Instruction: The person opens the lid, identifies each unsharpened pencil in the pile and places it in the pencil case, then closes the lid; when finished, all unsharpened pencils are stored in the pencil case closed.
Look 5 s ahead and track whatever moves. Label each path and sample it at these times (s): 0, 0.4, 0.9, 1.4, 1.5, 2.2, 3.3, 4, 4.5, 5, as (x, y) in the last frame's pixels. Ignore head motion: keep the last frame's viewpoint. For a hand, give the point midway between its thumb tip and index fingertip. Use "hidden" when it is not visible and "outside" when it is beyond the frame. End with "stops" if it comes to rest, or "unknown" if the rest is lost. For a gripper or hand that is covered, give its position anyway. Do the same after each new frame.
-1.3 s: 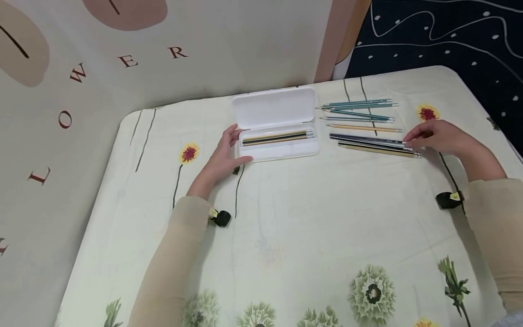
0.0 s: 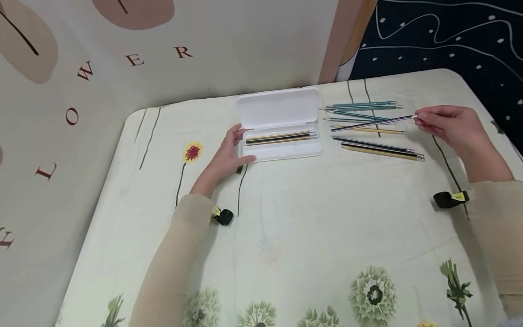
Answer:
dark blue unsharpened pencil: (374, 123) (362, 120) (347, 118) (329, 119) (328, 119) (299, 125) (284, 136) (282, 142) stops
right hand: (413, 111) (400, 107) (381, 105) (361, 103) (359, 103) (329, 110) (312, 124) (320, 125) (346, 123) (380, 125)

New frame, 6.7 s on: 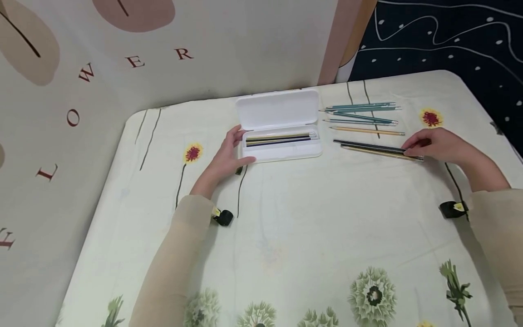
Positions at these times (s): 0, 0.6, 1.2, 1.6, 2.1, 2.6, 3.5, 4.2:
dark green-black unsharpened pencil: (373, 145) (371, 130) (365, 119) (348, 117) (323, 121) (299, 128) (280, 137) (280, 139)
right hand: (399, 149) (401, 124) (399, 109) (381, 107) (352, 110) (326, 115) (308, 126) (331, 124)

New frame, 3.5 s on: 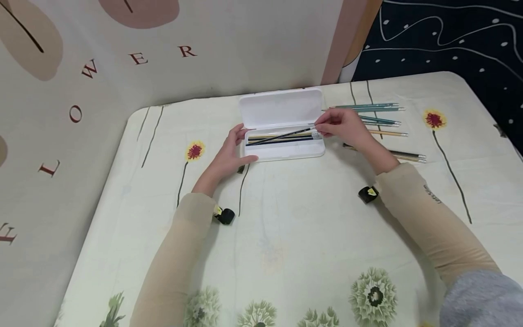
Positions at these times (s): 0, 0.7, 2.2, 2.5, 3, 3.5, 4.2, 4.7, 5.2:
black unsharpened pencil: (394, 153) (394, 153) (394, 153) (394, 153) (385, 150) (381, 147) (382, 135) (366, 124) (331, 121)
right hand: (310, 126) (334, 124) (410, 143) (408, 153) (411, 155) (408, 150) (410, 122) (398, 109) (359, 105)

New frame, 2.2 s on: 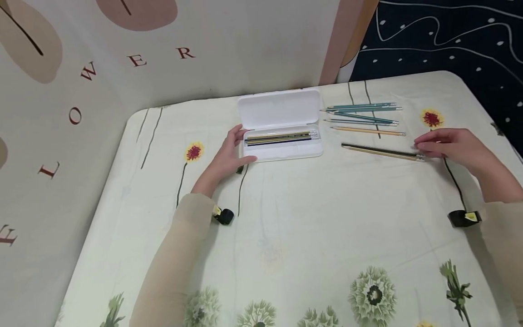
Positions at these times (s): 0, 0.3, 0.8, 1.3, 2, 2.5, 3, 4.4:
black unsharpened pencil: (382, 150) (382, 150) (381, 149) (378, 146) (378, 134) (363, 124) (328, 121) (282, 133)
right hand: (408, 142) (406, 152) (409, 154) (405, 149) (408, 122) (396, 108) (356, 105) (316, 98)

